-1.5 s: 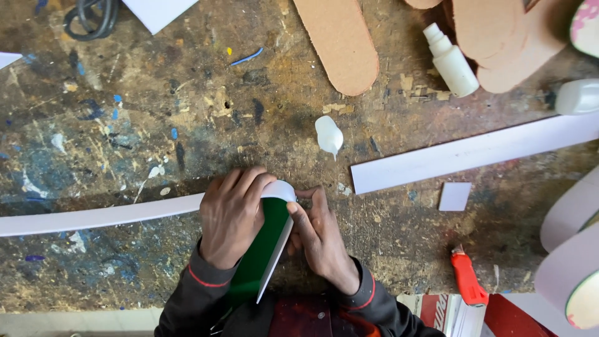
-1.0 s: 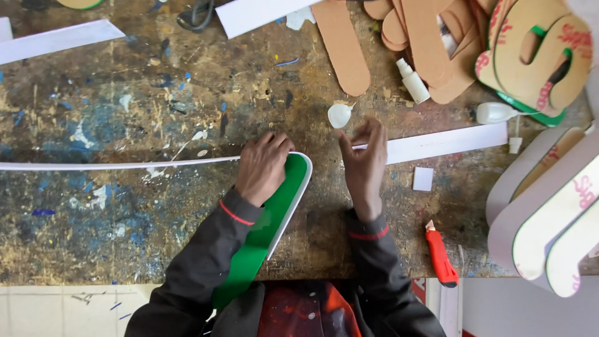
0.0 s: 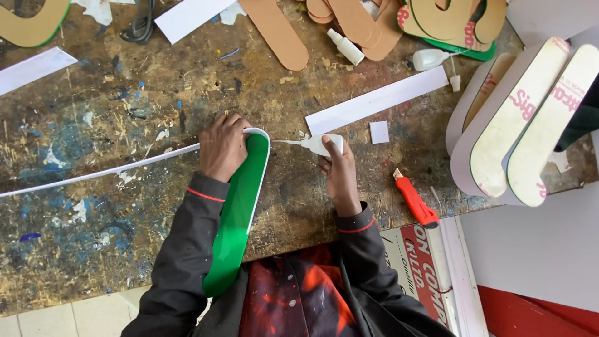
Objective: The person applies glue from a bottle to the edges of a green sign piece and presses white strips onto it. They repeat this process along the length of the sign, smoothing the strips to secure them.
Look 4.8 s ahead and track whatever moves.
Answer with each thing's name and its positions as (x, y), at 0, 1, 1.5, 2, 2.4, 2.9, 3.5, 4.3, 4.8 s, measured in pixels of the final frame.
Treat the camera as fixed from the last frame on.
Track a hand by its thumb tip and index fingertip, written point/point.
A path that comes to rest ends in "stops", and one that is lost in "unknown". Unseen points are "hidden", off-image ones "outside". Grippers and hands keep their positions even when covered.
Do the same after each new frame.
white glue bottle with long nozzle: (323, 144) (277, 163) (273, 166) (267, 163) (263, 163) (259, 175) (311, 109) (281, 93) (281, 93)
green J-shaped sign piece: (237, 217) (248, 222) (246, 223) (242, 226) (239, 224) (237, 226) (240, 226) (243, 214) (252, 188)
long flexible white strip: (150, 160) (109, 173) (121, 171) (121, 170) (122, 168) (123, 167) (121, 167) (129, 161) (140, 146)
right hand: (325, 138)/(322, 138) (261, 161)/(269, 152) (258, 162)/(264, 155) (255, 160)/(259, 151) (251, 160)/(254, 151) (252, 177)/(249, 162) (304, 114)/(324, 106) (271, 130)/(270, 135) (273, 130)/(272, 138)

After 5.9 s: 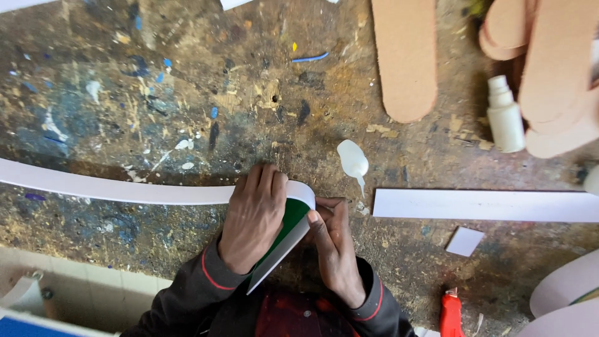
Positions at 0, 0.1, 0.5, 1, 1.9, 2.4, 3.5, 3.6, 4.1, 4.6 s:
white glue bottle with long nozzle: (353, 160) (353, 160) (353, 160) (353, 160) (353, 160) (353, 160) (353, 160) (353, 160) (353, 160) (368, 197)
green J-shaped sign piece: (279, 238) (266, 253) (250, 247) (189, 239) (217, 227) (219, 214) (208, 222) (209, 235) (200, 242) (202, 229)
long flexible white strip: (150, 194) (140, 197) (104, 193) (107, 189) (162, 184) (163, 175) (149, 189) (144, 197) (124, 211) (122, 198)
left hand: (278, 188)/(279, 189) (277, 186)/(280, 184) (276, 178)/(284, 165) (285, 169)/(290, 156) (292, 177)/(294, 183) (302, 175)/(290, 181) (293, 180)/(294, 176) (289, 179)/(290, 175) (287, 181)/(289, 173) (291, 175)/(290, 160)
right hand: (314, 215)/(311, 206) (314, 216)/(311, 208) (323, 216)/(317, 202) (323, 222)/(316, 206) (315, 221)/(321, 188) (312, 215)/(314, 195) (310, 215)/(311, 194) (317, 216)/(317, 189) (325, 225)/(320, 203) (350, 210)/(368, 190)

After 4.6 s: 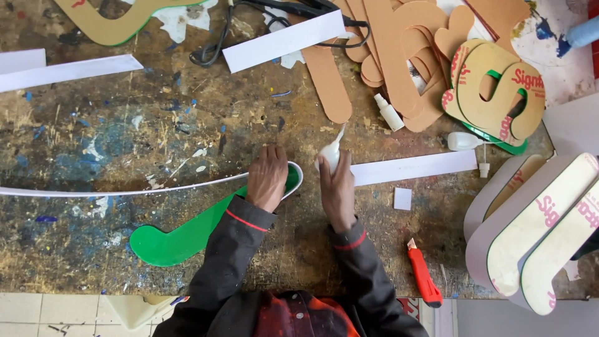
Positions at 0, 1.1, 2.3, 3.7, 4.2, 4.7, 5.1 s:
white glue bottle with long nozzle: (329, 156) (299, 195) (343, 210) (328, 138) stops
green J-shaped sign piece: (210, 221) (210, 223) (208, 222) (216, 210) (210, 207) stops
long flexible white strip: (150, 191) (161, 191) (160, 190) (169, 180) (168, 195) (173, 201) (181, 197)
left hand: (276, 168)/(276, 154) (279, 161)/(275, 161) (275, 164)/(274, 159) (267, 176)/(267, 170) (263, 185)/(256, 171) (255, 170)/(259, 174) (255, 169)/(262, 172)
right hand: (320, 159)/(328, 152) (288, 190)/(300, 186) (335, 208)/(356, 200) (286, 159)/(288, 162) (291, 168)/(294, 170) (294, 174)/(299, 175) (293, 169)/(298, 173)

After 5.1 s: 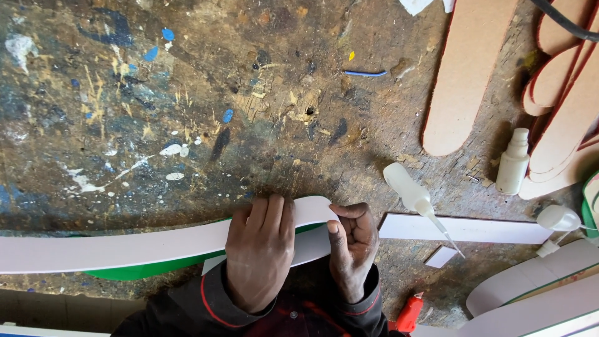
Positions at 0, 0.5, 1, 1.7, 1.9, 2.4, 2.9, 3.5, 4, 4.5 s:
white glue bottle with long nozzle: (409, 190) (409, 190) (409, 190) (409, 190) (409, 190) (409, 190) (409, 190) (370, 279) (339, 268) (332, 275)
green J-shaped sign piece: (187, 262) (189, 259) (190, 258) (189, 257) (190, 257) (185, 263) (181, 261) (180, 236) (179, 240) (179, 243)
long flexible white strip: (136, 248) (141, 244) (145, 242) (144, 241) (145, 241) (139, 246) (100, 262) (93, 235) (85, 242) (85, 245)
left hand: (273, 208)/(281, 211) (273, 206)/(279, 223) (273, 203)/(280, 222) (273, 206)/(280, 223) (275, 208)/(279, 223) (272, 206)/(278, 222) (275, 204)/(274, 215) (282, 188)/(273, 184) (285, 194)/(274, 187) (281, 196)/(277, 188)
right hand: (333, 223)/(334, 213) (330, 223)/(332, 214) (332, 225)/(333, 214) (335, 225)/(334, 214) (337, 227)/(334, 214) (331, 222)/(333, 213) (397, 242)/(423, 252) (364, 319)/(374, 298) (329, 304)/(342, 292) (320, 309)/(335, 300)

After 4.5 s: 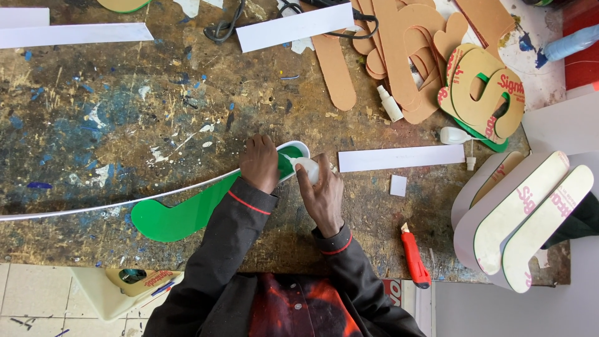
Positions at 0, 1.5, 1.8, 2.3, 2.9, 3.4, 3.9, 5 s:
white glue bottle with long nozzle: (307, 169) (300, 175) (325, 176) (329, 124) stops
green J-shaped sign piece: (209, 201) (208, 203) (209, 203) (212, 201) (215, 198) (212, 198) (206, 193) (199, 184)
long flexible white strip: (152, 198) (152, 198) (151, 199) (156, 195) (154, 195) (152, 194) (162, 187) (176, 181)
left hand: (269, 154)/(264, 145) (268, 158)/(266, 147) (269, 160)/(265, 146) (270, 161)/(265, 145) (268, 156)/(264, 141) (272, 152)/(267, 148) (263, 151)/(263, 151) (251, 150)/(252, 149)
right hand: (297, 165)/(308, 168) (288, 172)/(297, 170) (318, 173)/(324, 172) (321, 129)/(336, 113) (287, 146)/(294, 140) (283, 144)/(288, 147) (286, 142)/(282, 144) (281, 133)/(273, 135)

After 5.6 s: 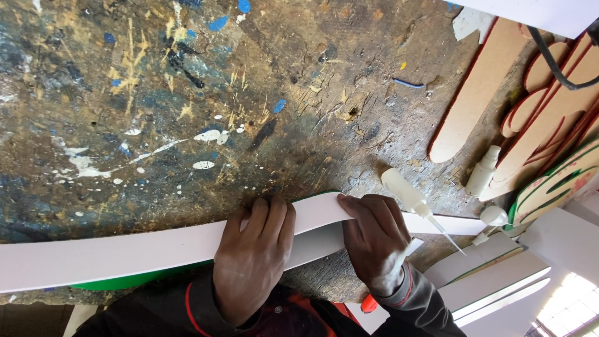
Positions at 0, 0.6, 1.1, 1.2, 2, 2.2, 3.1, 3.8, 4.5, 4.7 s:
white glue bottle with long nozzle: (405, 192) (405, 192) (405, 192) (405, 192) (405, 192) (405, 192) (405, 192) (341, 273) (327, 262) (330, 263)
green J-shaped sign piece: (178, 270) (173, 269) (173, 269) (172, 270) (184, 269) (184, 271) (182, 243) (174, 233) (175, 240) (175, 240)
long flexible white strip: (140, 254) (140, 252) (140, 252) (140, 252) (141, 254) (140, 257) (75, 252) (65, 245) (62, 253) (62, 253)
left hand: (277, 215)/(279, 208) (283, 217)/(285, 210) (289, 217)/(295, 200) (290, 219)/(295, 198) (283, 213)/(285, 202) (280, 214)/(283, 208) (272, 196)/(261, 200) (264, 190)/(263, 178) (262, 198)/(268, 183) (263, 198)/(268, 183)
right hand: (364, 205)/(344, 200) (348, 202)/(340, 195) (349, 200)/(340, 197) (349, 200)/(341, 198) (348, 207)/(336, 197) (345, 207)/(336, 197) (393, 221)/(425, 223) (343, 319)/(347, 296) (323, 302)/(338, 290) (330, 304)/(341, 292)

